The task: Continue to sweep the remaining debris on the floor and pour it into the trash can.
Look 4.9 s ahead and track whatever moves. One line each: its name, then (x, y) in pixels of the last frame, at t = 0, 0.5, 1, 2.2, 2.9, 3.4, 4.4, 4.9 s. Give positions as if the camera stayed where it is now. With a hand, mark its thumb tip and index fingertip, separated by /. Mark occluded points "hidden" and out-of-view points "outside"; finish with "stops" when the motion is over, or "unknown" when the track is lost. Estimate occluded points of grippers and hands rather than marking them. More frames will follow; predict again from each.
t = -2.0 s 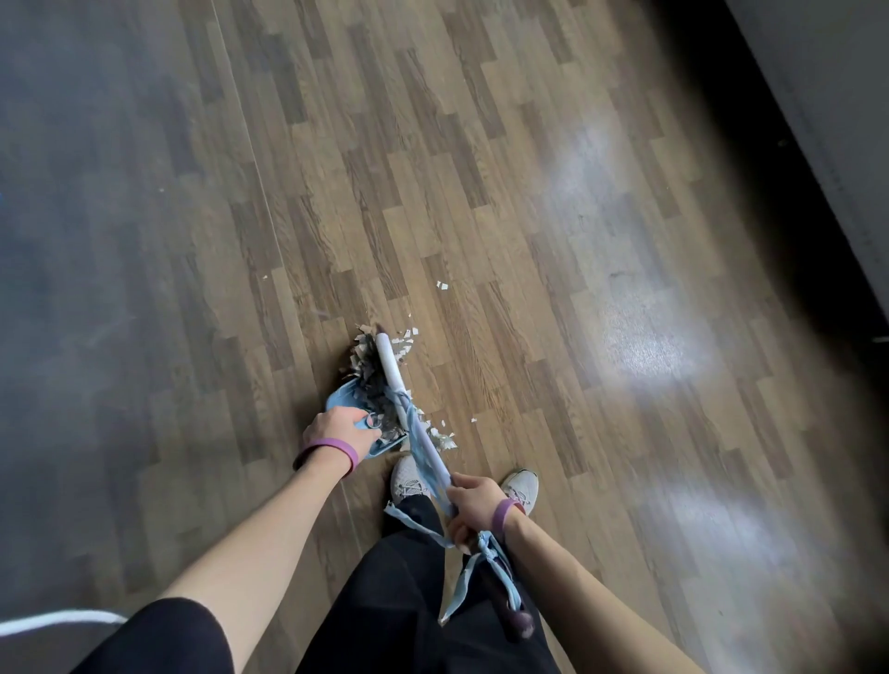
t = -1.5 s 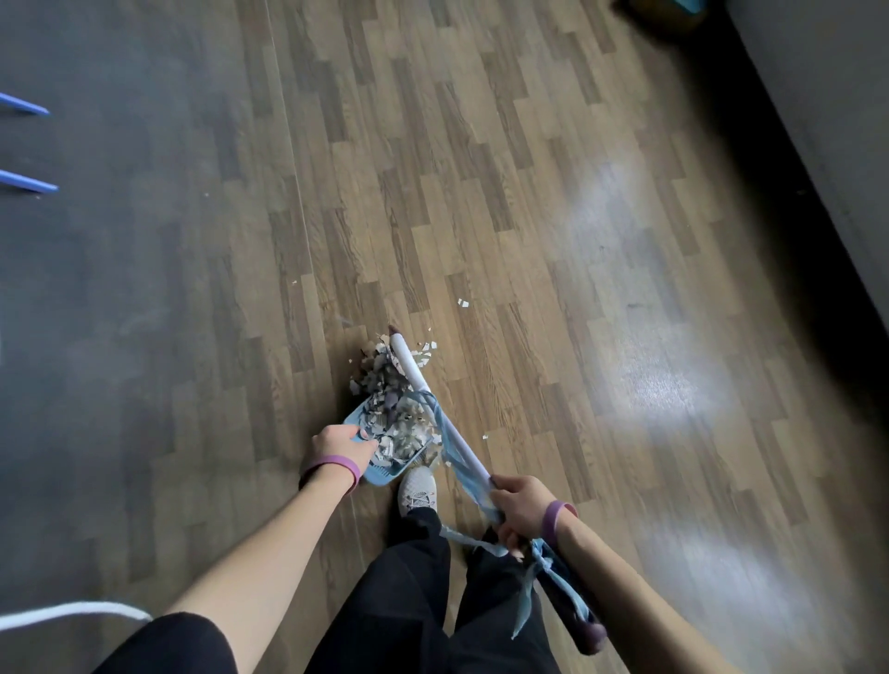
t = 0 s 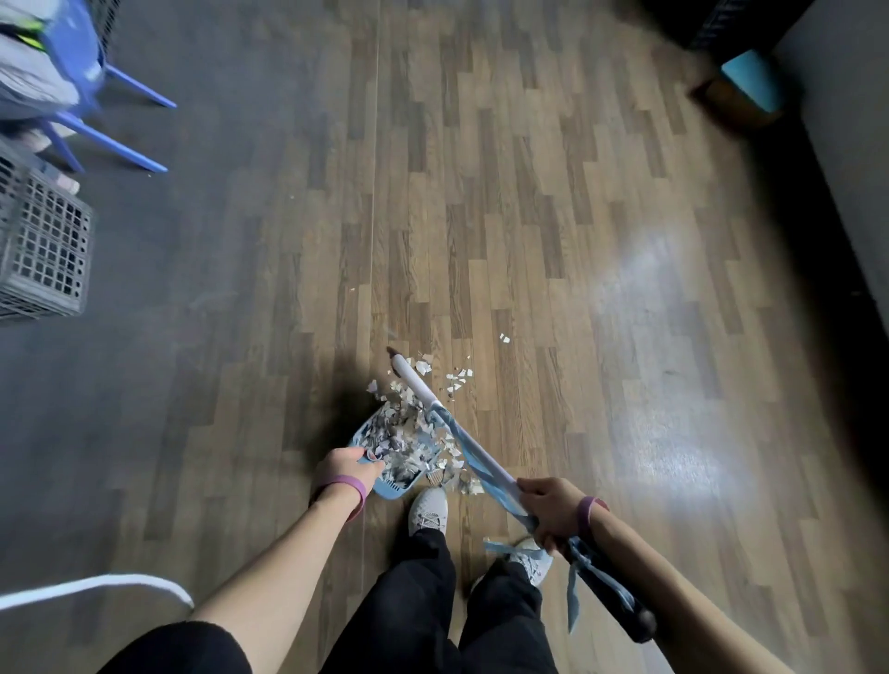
blue long-handled dustpan: (390, 453) (439, 449) (513, 445) outside outside outside outside outside
white broom with blue ribbon: (475, 456) (509, 441) (586, 470) outside outside outside outside outside
clump of gray dust and paper debris: (401, 441) (451, 443) (531, 446) outside outside outside outside outside
left hand: (384, 462)/(378, 464) (402, 451)/(398, 458) (489, 436)/(483, 442) outside outside outside outside outside
right hand: (523, 495)/(511, 488) (544, 488)/(538, 482) (634, 528)/(623, 523) outside outside outside outside outside

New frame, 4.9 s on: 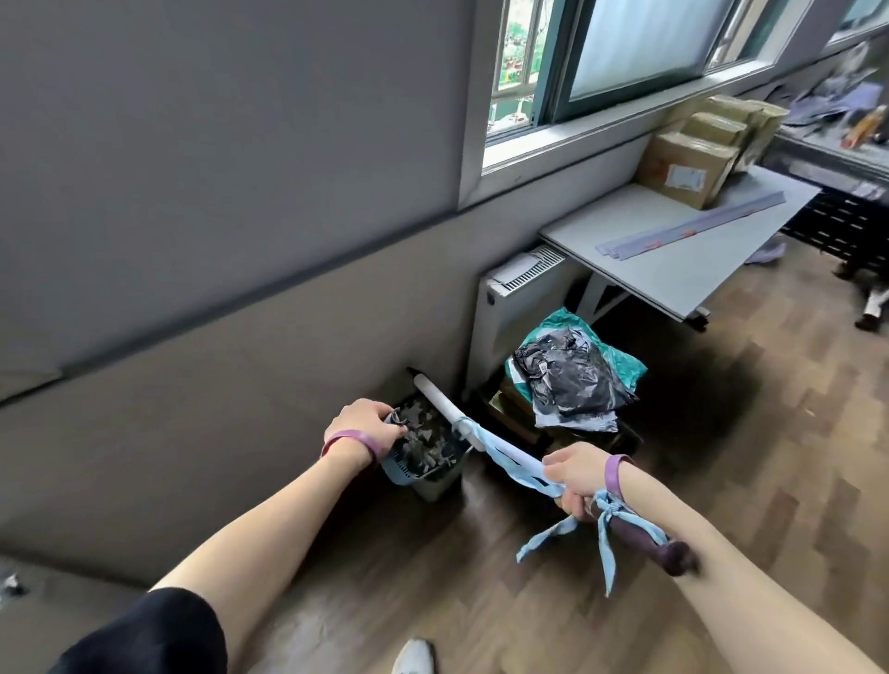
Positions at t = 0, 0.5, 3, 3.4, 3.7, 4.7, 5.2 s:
blue long-handled dustpan: (417, 442) (411, 418) (423, 411) (422, 406) (423, 415) (426, 424) (397, 464)
white broom with blue ribbon: (504, 450) (509, 438) (541, 481) (543, 477) (538, 487) (534, 485) (526, 477)
clump of gray dust and paper debris: (425, 436) (427, 415) (442, 431) (449, 451) (449, 451) hidden hidden
left hand: (403, 425)/(401, 426) (402, 432)/(405, 429) (407, 494)/(406, 496) (408, 492)/(404, 497) (411, 501)/(410, 502) (434, 469)/(435, 461) (403, 477)/(398, 476)
right hand: (556, 477)/(546, 477) (559, 461)/(554, 460) (570, 513)/(568, 518) (578, 513)/(578, 517) (576, 524)/(582, 526) (583, 513)/(577, 517) (564, 484)/(568, 487)

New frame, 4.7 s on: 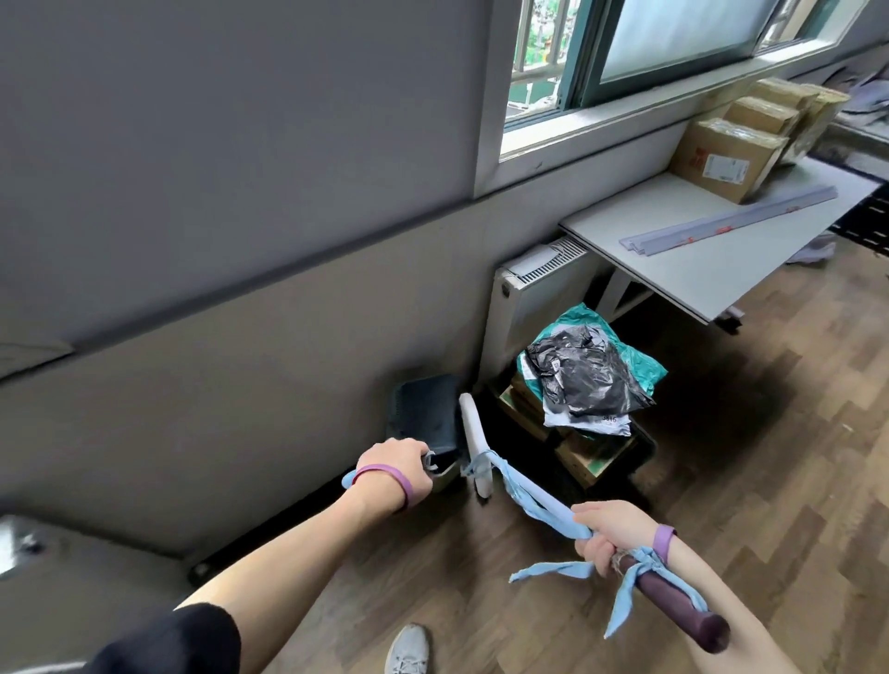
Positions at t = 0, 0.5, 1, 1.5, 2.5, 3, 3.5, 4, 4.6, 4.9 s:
blue long-handled dustpan: (421, 421) (386, 461) (425, 468) (435, 488) outside outside hidden hidden hidden hidden
white broom with blue ribbon: (528, 491) (519, 483) (549, 495) (553, 518) outside hidden hidden hidden hidden hidden
left hand: (426, 467)/(428, 459) (390, 475)/(387, 473) (420, 468)/(418, 466) (434, 454)/(431, 465) outside outside unknown
right hand: (576, 525)/(571, 527) (558, 493)/(561, 497) (595, 506)/(585, 507) (602, 542)/(597, 553) outside unknown

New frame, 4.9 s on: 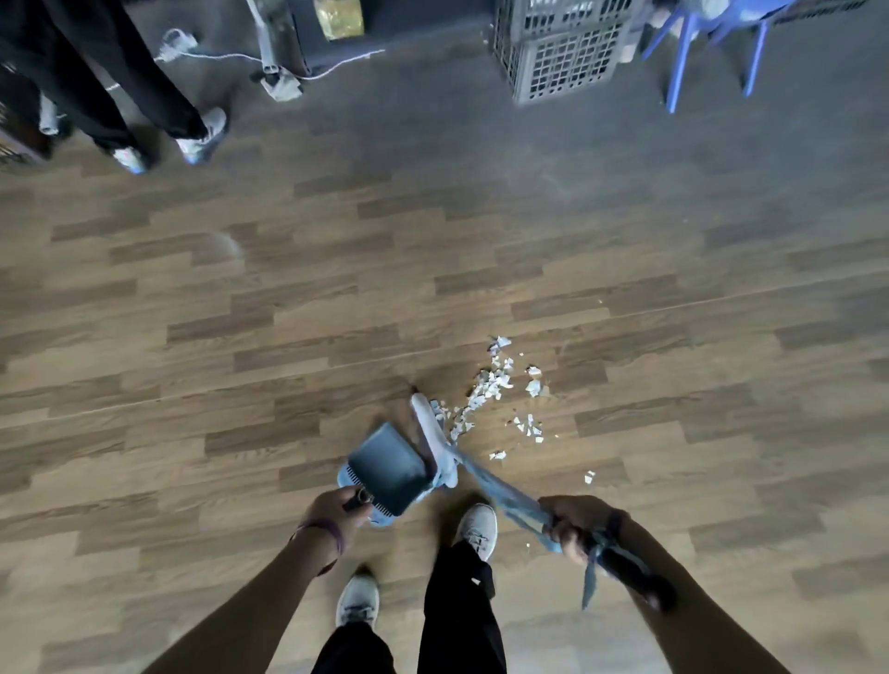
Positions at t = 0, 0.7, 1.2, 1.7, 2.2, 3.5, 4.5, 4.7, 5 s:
blue long-handled dustpan: (383, 475) (454, 392) (434, 282) (504, 326) (523, 370) (479, 405) stops
white broom with blue ribbon: (493, 486) (577, 410) (527, 341) (527, 466) (575, 515) (538, 536) (548, 491) (538, 524) (505, 534)
pile of white paper scraps: (486, 393) (535, 391) (530, 385) (554, 437) (554, 460) (542, 462) (536, 453) stops
left hand: (375, 507)/(372, 505) (425, 378)/(419, 385) (401, 291)/(395, 294) (456, 321)/(454, 322) (487, 346)/(490, 345) (447, 379)/(449, 383) (436, 367)/(434, 374) (431, 369)/(429, 375) (426, 370)/(422, 378)
right hand: (548, 515)/(558, 520) (619, 457)/(635, 466) (528, 380)/(534, 382) (518, 521)/(517, 536) (551, 579)/(552, 558) (487, 570)/(474, 580) (531, 515)/(518, 502) (496, 565)/(476, 556) (456, 556)/(438, 554)

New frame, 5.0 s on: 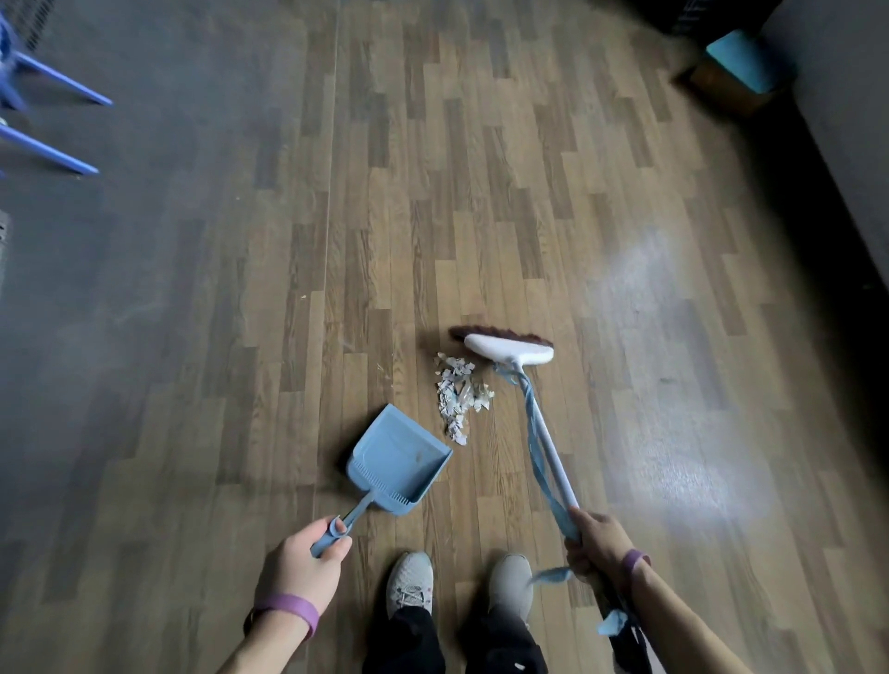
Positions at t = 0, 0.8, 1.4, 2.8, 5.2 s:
blue long-handled dustpan: (396, 461) (404, 464) (410, 466) (377, 470) (306, 509)
white broom with blue ribbon: (546, 446) (597, 425) (560, 444) (492, 432) hidden
pile of white paper scraps: (460, 395) (460, 395) (460, 395) (418, 408) hidden
left hand: (344, 530)/(354, 537) (363, 537)/(371, 539) (364, 540)/(374, 546) (355, 504)/(358, 497) (290, 542)/(292, 545)
right hand: (568, 507)/(569, 531) (608, 543)/(593, 569) (580, 548)/(578, 565) (531, 504)/(519, 508) unknown

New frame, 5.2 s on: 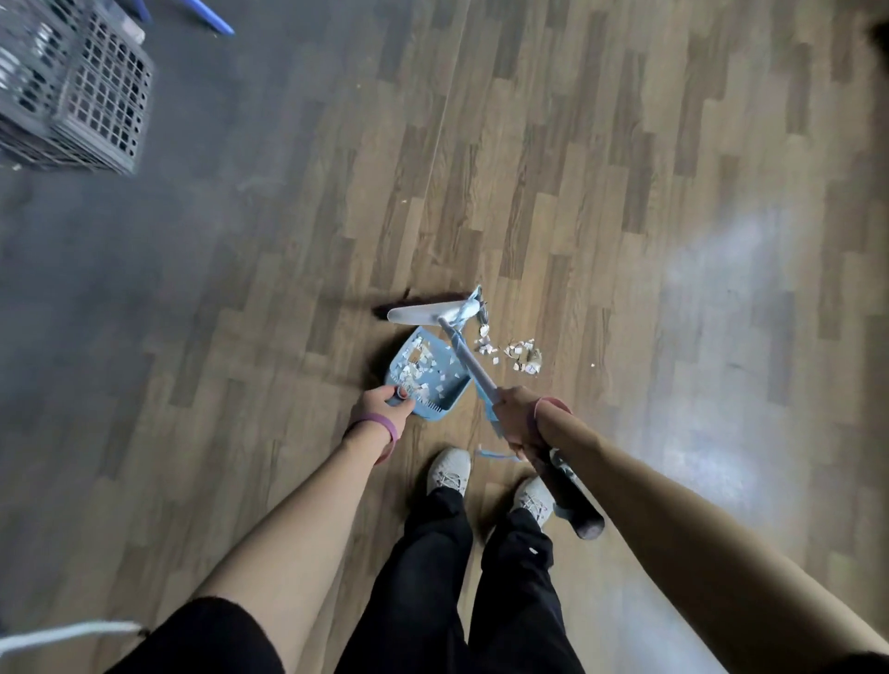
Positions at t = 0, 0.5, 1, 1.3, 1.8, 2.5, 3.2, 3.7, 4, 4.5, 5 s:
blue long-handled dustpan: (425, 377) (406, 372) (377, 361) (379, 364) (378, 338) (378, 341) (376, 338) (360, 333) (355, 336) (352, 348) (411, 343)
white broom with blue ribbon: hidden (467, 357) (436, 363) (437, 367) (444, 337) (464, 348) (455, 340) (420, 338) (396, 334) (393, 356) (510, 336)
pile of white paper scraps: hidden (398, 365) (363, 348) (374, 359) (370, 335) (372, 342) (365, 334) (354, 332) (351, 333) (345, 345) (402, 334)
left hand: (411, 397)/(410, 401) (387, 393)/(388, 396) (377, 395)/(376, 395) (379, 395)/(378, 399) (370, 383)/(371, 383) (364, 370)/(362, 378) (351, 361)/(353, 363) (325, 356)/(326, 359) (334, 355)/(333, 360) (334, 382)/(336, 379) (395, 375)/(394, 379)

